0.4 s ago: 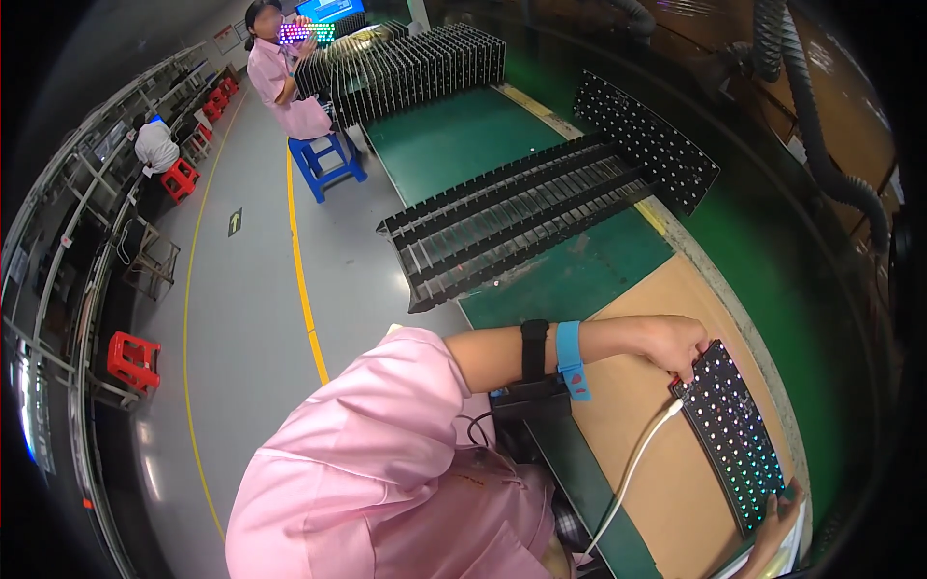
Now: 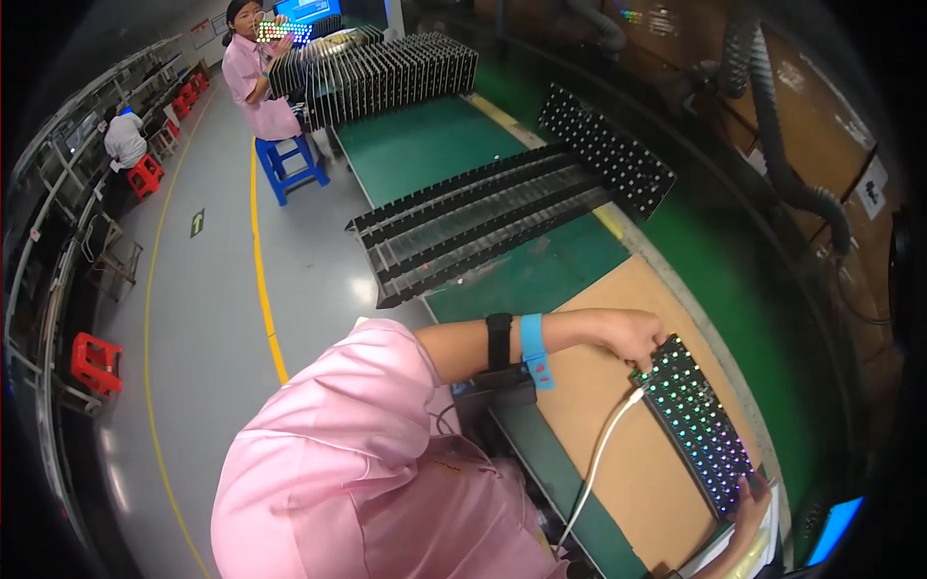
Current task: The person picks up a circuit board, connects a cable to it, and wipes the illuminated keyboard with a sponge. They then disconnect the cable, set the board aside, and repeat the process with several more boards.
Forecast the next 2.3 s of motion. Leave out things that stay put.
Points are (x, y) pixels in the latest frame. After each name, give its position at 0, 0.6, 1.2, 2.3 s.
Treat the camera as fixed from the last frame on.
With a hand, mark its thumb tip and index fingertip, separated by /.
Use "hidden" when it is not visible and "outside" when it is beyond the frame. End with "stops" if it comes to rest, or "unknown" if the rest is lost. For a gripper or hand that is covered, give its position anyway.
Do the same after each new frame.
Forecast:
illuminated keyboard circuit board: (698, 424) (700, 419) (762, 387) (655, 412)
white USB cable: (595, 459) (595, 459) (615, 445) (609, 483)
left hand: (643, 370)/(659, 350) (648, 370)/(657, 352) (678, 328)/(699, 295) (595, 362)/(612, 321)
right hand: (744, 479)/(757, 472) (747, 475)/(755, 474) (816, 476)/(836, 454) (714, 492)/(723, 457)

